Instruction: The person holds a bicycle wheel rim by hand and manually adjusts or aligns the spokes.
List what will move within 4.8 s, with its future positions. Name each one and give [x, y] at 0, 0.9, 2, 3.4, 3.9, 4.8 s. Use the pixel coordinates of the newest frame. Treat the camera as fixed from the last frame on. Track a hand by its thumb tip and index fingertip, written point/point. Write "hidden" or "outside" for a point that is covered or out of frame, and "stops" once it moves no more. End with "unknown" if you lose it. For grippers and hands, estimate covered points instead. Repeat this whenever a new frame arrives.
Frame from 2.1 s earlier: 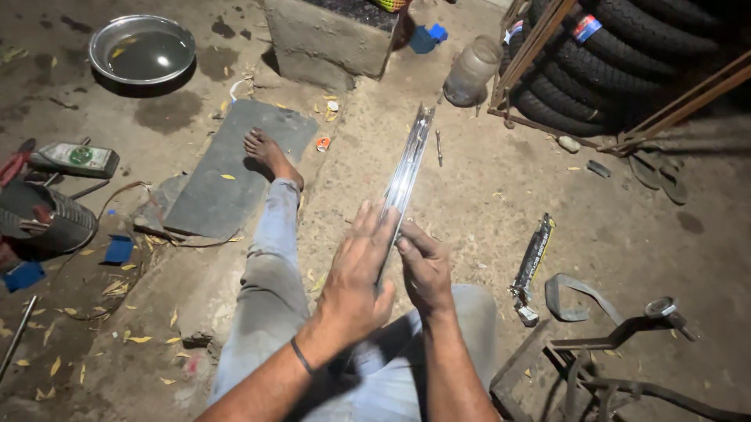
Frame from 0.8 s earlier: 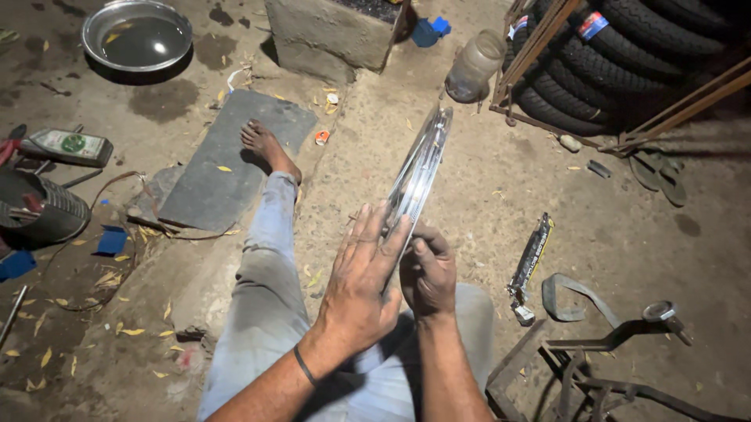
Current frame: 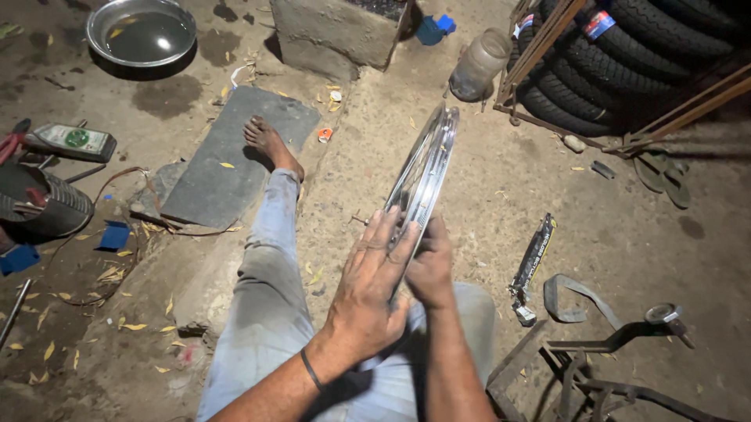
chrome spoked bicycle wheel: [415, 196] [404, 198] [400, 195] [419, 209] [410, 198] [412, 192]
left hand: [396, 292]/[411, 221] [388, 286]/[396, 217] [389, 286]/[397, 215] [399, 298]/[419, 234] [384, 298]/[396, 235] [393, 281]/[405, 212]
right hand: [399, 243]/[414, 222] [404, 235]/[401, 217] [389, 242]/[402, 225] [400, 240]/[415, 221] [400, 251]/[406, 251] [415, 233]/[397, 219]

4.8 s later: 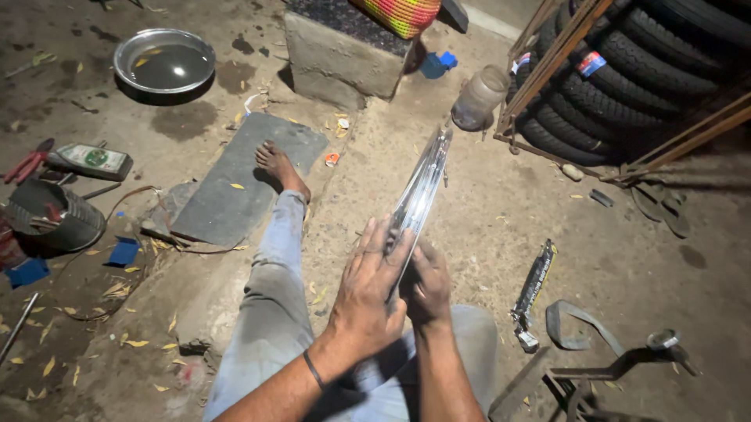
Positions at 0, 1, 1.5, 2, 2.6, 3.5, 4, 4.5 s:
chrome spoked bicycle wheel: [413, 211] [413, 212] [410, 210] [408, 218] [402, 220] [423, 222] [421, 220] [414, 213]
left hand: [393, 296]/[406, 229] [393, 301]/[407, 234] [392, 303]/[403, 235] [387, 306]/[399, 245] [384, 315]/[391, 248] [401, 299]/[414, 233] [401, 296]/[415, 228] [397, 288]/[411, 222]
right hand: [416, 252]/[399, 237] [413, 258]/[405, 251] [379, 250]/[389, 225] [398, 271]/[405, 256] [406, 250]/[416, 241] [412, 248]/[410, 229] [409, 256]/[414, 248] [406, 242]/[415, 248]

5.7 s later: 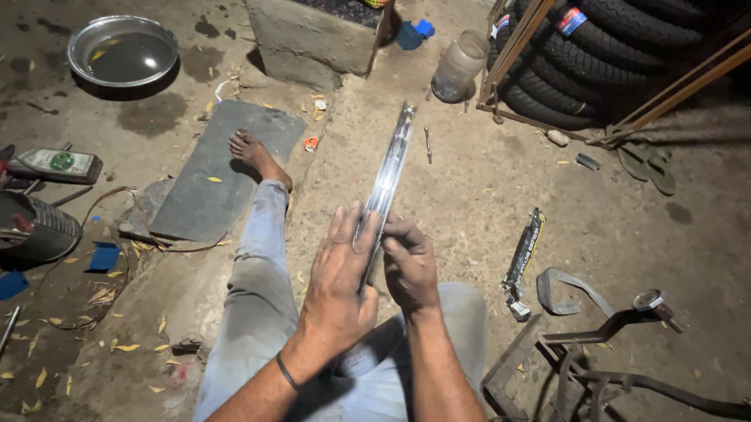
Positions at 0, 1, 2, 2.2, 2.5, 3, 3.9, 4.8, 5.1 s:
chrome spoked bicycle wheel: [380, 199] [386, 200] [399, 218] [408, 216] [399, 211] [387, 202] [386, 207] [388, 235] [405, 229]
left hand: [362, 284]/[372, 211] [367, 293]/[379, 222] [365, 309]/[382, 244] [378, 304]/[397, 239] [370, 298]/[387, 234] [366, 293]/[376, 224] [363, 296]/[377, 234] [383, 306]/[397, 257] [378, 316]/[399, 259]
right hand: [387, 242]/[386, 227] [381, 249]/[374, 213] [399, 244]/[406, 240] [412, 238]/[420, 235] [438, 232]/[440, 234] [392, 253]/[387, 231] [357, 253]/[360, 227] [387, 247]/[393, 218] [406, 266]/[418, 234]

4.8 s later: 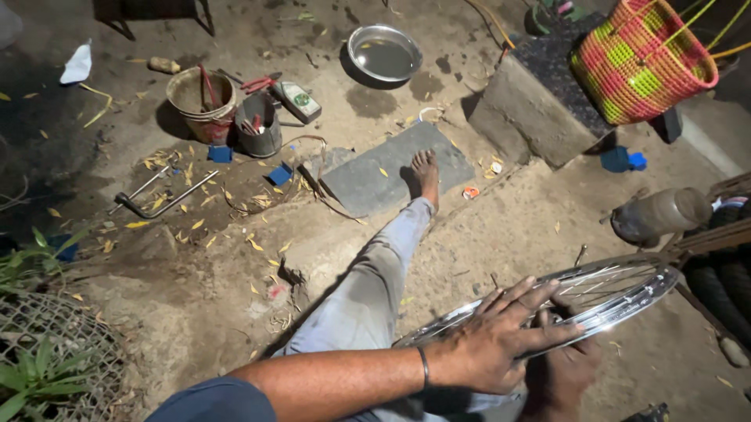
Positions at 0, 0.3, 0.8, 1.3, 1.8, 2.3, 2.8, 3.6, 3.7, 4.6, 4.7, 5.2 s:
chrome spoked bicycle wheel: [557, 305] [575, 311] [552, 286] [560, 272] [550, 271] [555, 267] [566, 274] [560, 266] [558, 273] [568, 273] stops
left hand: [519, 358]/[577, 328] [508, 363]/[573, 331] [518, 346]/[570, 303] [506, 344]/[559, 291] [525, 327]/[564, 267] [521, 327]/[564, 265] [521, 332]/[576, 277] [524, 323]/[569, 267] [510, 335]/[557, 278] [535, 327]/[585, 266] [533, 326]/[583, 266] [528, 327]/[578, 269]
right hand: [540, 314]/[559, 294] [543, 343]/[572, 324] [540, 330]/[554, 331] [560, 313]/[571, 313] [536, 305]/[545, 300] [537, 305]/[543, 305] [542, 308]/[542, 275] [530, 302]/[537, 299] [528, 302]/[534, 297] [558, 295]/[555, 277] [555, 299]/[555, 288] [537, 302]/[555, 297]

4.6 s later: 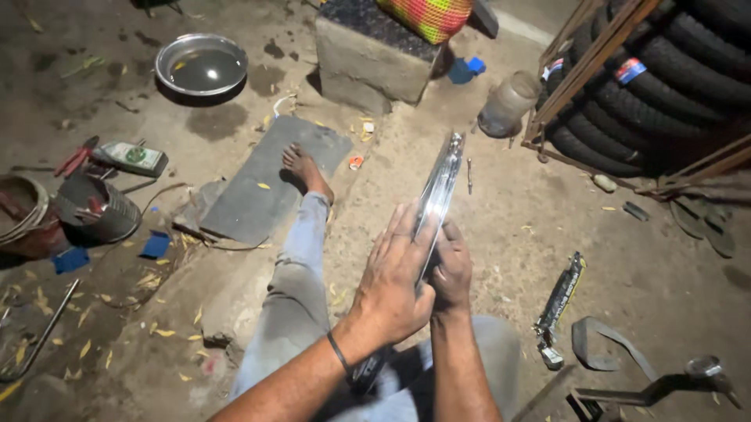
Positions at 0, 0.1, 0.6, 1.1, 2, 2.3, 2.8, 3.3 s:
left hand: [421, 279]/[430, 205] [420, 279]/[428, 206] [416, 283]/[426, 210] [411, 290]/[420, 229] [403, 295]/[421, 227] [413, 283]/[429, 214] [417, 285]/[427, 212] [417, 289]/[435, 219]
right hand: [438, 230]/[430, 214] [437, 235]/[433, 225] [424, 246]/[436, 234] [418, 251]/[423, 222] [432, 247]/[443, 235] [433, 245]/[427, 225] [419, 243]/[431, 225] [429, 243]/[431, 224]

